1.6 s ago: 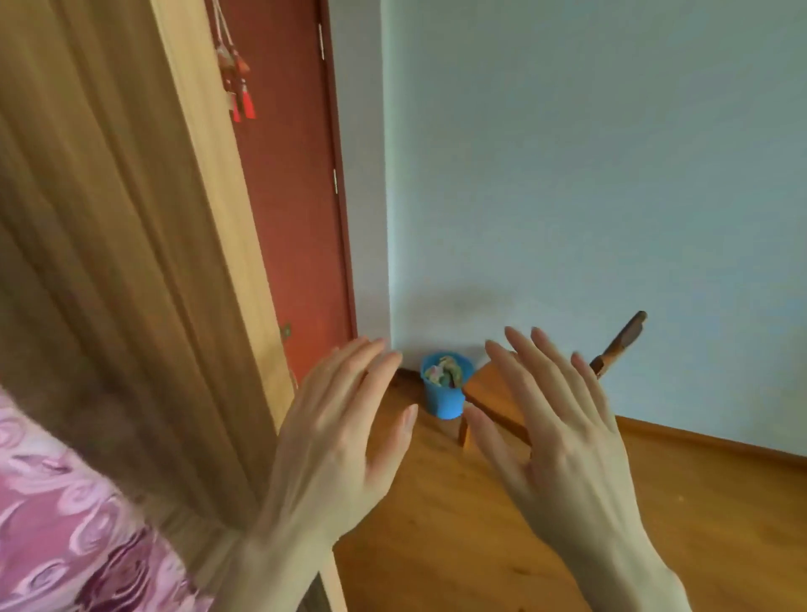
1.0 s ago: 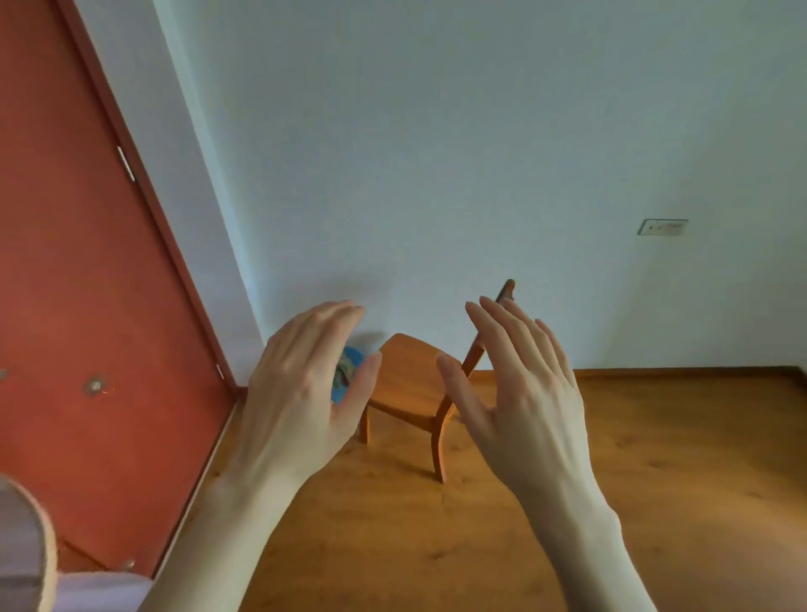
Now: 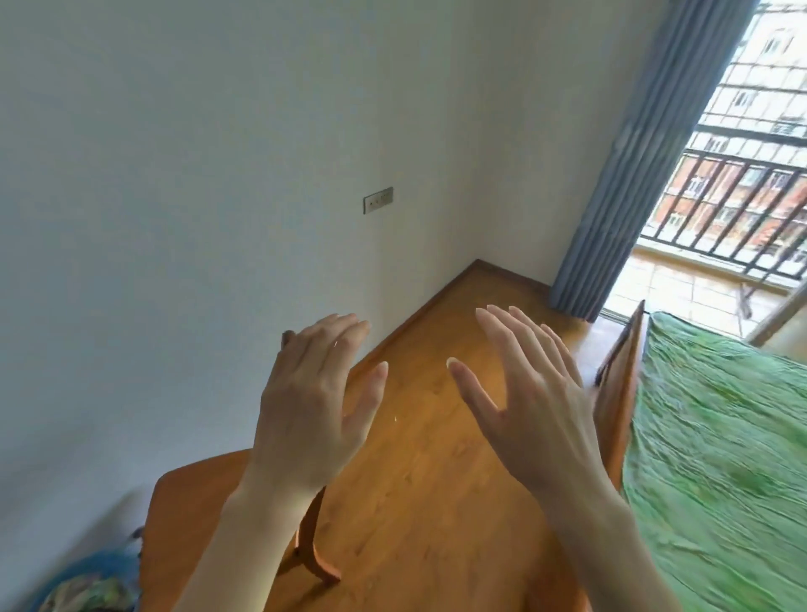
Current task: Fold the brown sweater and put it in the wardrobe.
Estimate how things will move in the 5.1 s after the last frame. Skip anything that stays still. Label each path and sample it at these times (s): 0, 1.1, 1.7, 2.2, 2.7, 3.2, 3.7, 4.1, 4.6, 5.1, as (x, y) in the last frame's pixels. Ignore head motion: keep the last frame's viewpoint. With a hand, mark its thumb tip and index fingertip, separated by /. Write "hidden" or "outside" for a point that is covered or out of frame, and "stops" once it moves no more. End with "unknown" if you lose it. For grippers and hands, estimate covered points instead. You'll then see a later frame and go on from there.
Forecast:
left hand: (383, 367)/(367, 330) (561, 194)/(557, 190) (588, 156)/(589, 154) (642, 150)/(644, 147) (685, 143)/(687, 140) (730, 140)/(735, 140) (803, 161)/outside outside outside outside
right hand: (454, 362)/(483, 315) (597, 202)/(616, 194) (608, 158)/(627, 155) (664, 153)/(681, 153) (706, 149)/(724, 152) (746, 147)/(765, 151) outside outside outside outside

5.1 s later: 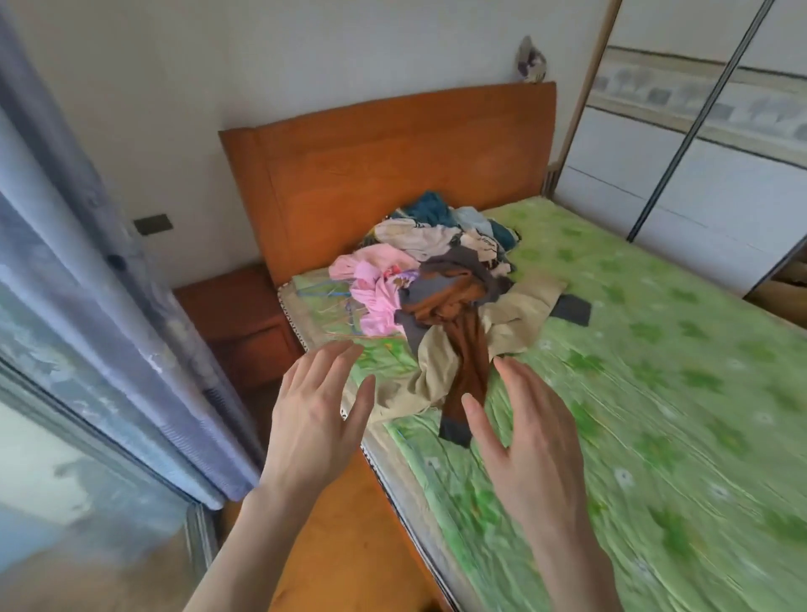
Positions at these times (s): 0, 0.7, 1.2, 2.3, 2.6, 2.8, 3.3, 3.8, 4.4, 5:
brown sweater with gray trim: (450, 309) (450, 309) (450, 309) (476, 276) (498, 272) (521, 274) (580, 256) (608, 272) (646, 268) (634, 290)
left hand: (366, 376)/(357, 352) (417, 251)/(415, 241) (423, 240)/(422, 236) (465, 231)/(467, 230) (503, 195)/(513, 194) (536, 177)/(548, 163) (607, 103)/(628, 106) (587, 145)/(596, 151) (599, 219)/(578, 195) (627, 196)/(636, 202)
right hand: (471, 399)/(499, 360) (465, 249)/(484, 241) (454, 248)/(473, 243) (482, 203)/(479, 196) (529, 176)/(530, 177) (561, 195)/(562, 197) (588, 232)/(588, 221) (692, 201)/(699, 231) (723, 99)/(720, 136) (733, 131)/(727, 162)

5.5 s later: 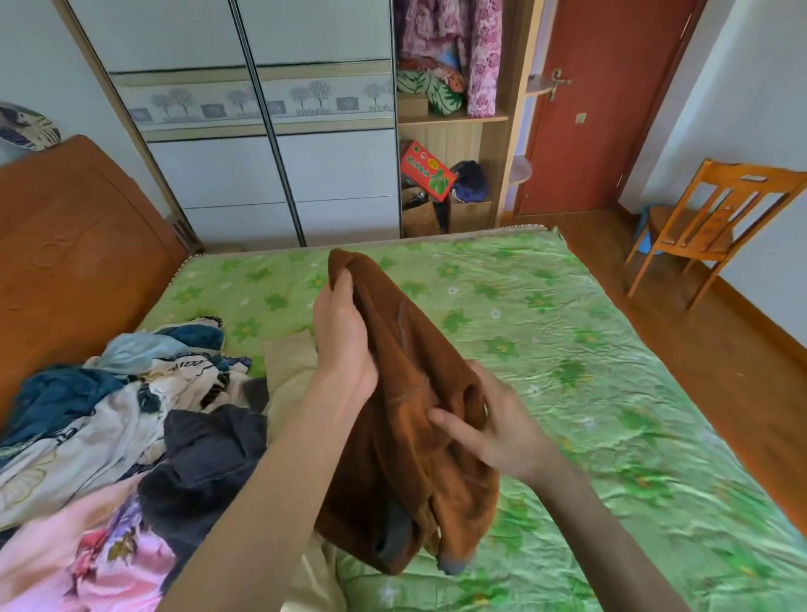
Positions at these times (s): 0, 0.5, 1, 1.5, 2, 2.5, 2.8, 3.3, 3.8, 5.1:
brown sweater with gray trim: (410, 423) (396, 426) (429, 421) (468, 395) (462, 435) (392, 469) (406, 451) (444, 428) (465, 415) (449, 381)
left hand: (343, 272)/(361, 269) (345, 330)/(344, 357) (436, 378)/(412, 358) (431, 395)/(436, 402) (382, 340)/(394, 385) (385, 319)/(393, 374) (411, 419)/(398, 385) (392, 386)/(377, 360) (388, 388)/(384, 386) (350, 270)/(340, 294)
right hand: (431, 406)/(435, 381) (394, 295)/(410, 324) (423, 248)/(460, 288) (480, 219)/(503, 271) (479, 298)/(498, 327) (419, 377)/(426, 390) (446, 325)/(417, 331) (470, 312)/(468, 322) (505, 291)/(511, 280) (573, 260)/(585, 263)

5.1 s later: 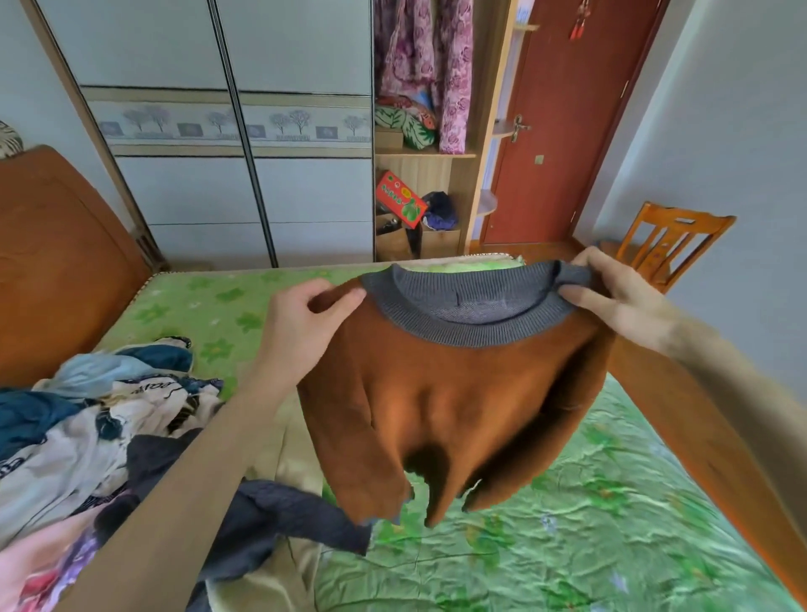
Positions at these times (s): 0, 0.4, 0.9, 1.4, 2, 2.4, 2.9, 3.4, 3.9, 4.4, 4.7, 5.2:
brown sweater with gray trim: (454, 391) (481, 417) (575, 343) (594, 409) (537, 486) (486, 488) (476, 502) (476, 502) (476, 502) (488, 499) (486, 498) (495, 489)
left hand: (362, 290)/(350, 313) (407, 316)/(400, 310) (451, 271)/(433, 274) (500, 367)/(480, 382) (445, 373)/(429, 395) (419, 395)/(416, 401) (444, 435)/(434, 422) (452, 454)/(437, 430) (503, 460)/(492, 441) (530, 475)/(518, 451) (545, 466)/(532, 449) (581, 475)/(561, 450)
right hand: (556, 286)/(565, 289) (586, 307)/(587, 309) (639, 246)/(652, 257) (681, 346)/(673, 350) (572, 374)/(576, 381) (519, 388)/(523, 392) (487, 427)/(484, 415) (486, 437)/(484, 416) (536, 445)/(537, 431) (575, 451)/(580, 454) (595, 464)/(594, 477) (627, 473)/(626, 482)

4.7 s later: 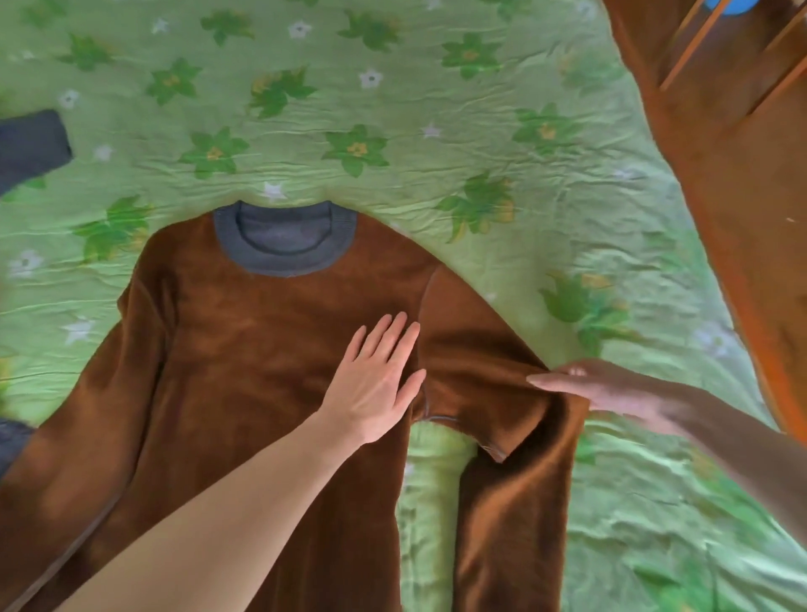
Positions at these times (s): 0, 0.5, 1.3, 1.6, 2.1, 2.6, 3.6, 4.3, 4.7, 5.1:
brown sweater with gray trim: (277, 416) (282, 409) (308, 408) (326, 407) (325, 406) (302, 413) (308, 427) (316, 422) (310, 428) (278, 426)
left hand: (419, 367)/(412, 324) (498, 390)/(479, 331) (573, 447)/(567, 366) (588, 414)/(591, 371) (608, 389)/(588, 379) (642, 436)/(620, 405) (134, 337)/(133, 336) (117, 334)/(126, 325) (85, 419)/(73, 432) outside
right hand: (529, 379)/(529, 396) (604, 410)/(597, 418) (723, 472)/(732, 496) (780, 533)/outside outside/(806, 499) (763, 436)/(762, 449) (380, 357)/(402, 316) (286, 355)/(293, 316) (144, 368)/(141, 324) (151, 352)/(162, 309)

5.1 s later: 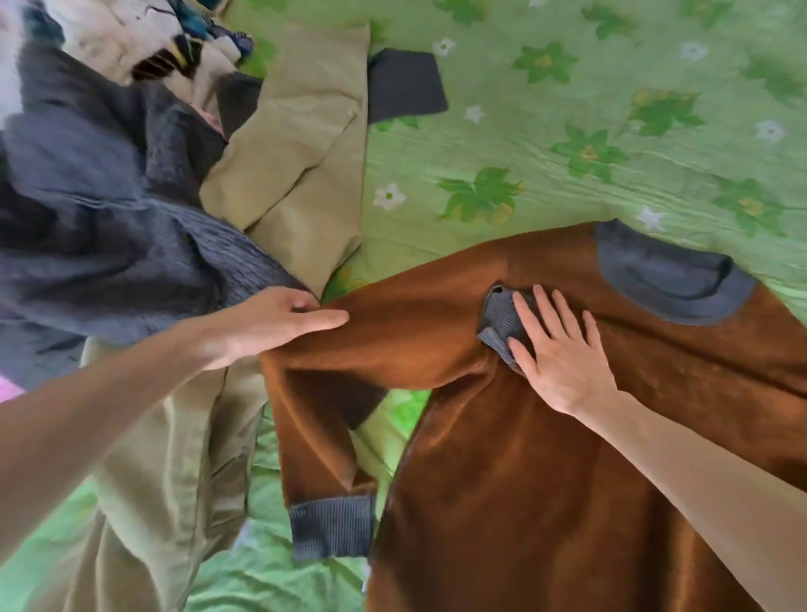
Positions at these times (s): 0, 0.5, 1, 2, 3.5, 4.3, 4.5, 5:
brown sweater with gray trim: (605, 467) (571, 453) (509, 445) (586, 450) (603, 455) (602, 495) (593, 510) (599, 559)
left hand: (351, 315)/(324, 333) (297, 380)/(294, 369) (201, 345)/(174, 357) (354, 279)/(365, 292) (557, 305)/(540, 279) (405, 561)/(385, 496) (411, 591)/(392, 573) outside
right hand: (515, 340)/(523, 298) (356, 314)/(352, 295) (362, 276)/(378, 267) (417, 268)/(408, 242) outside outside outside outside

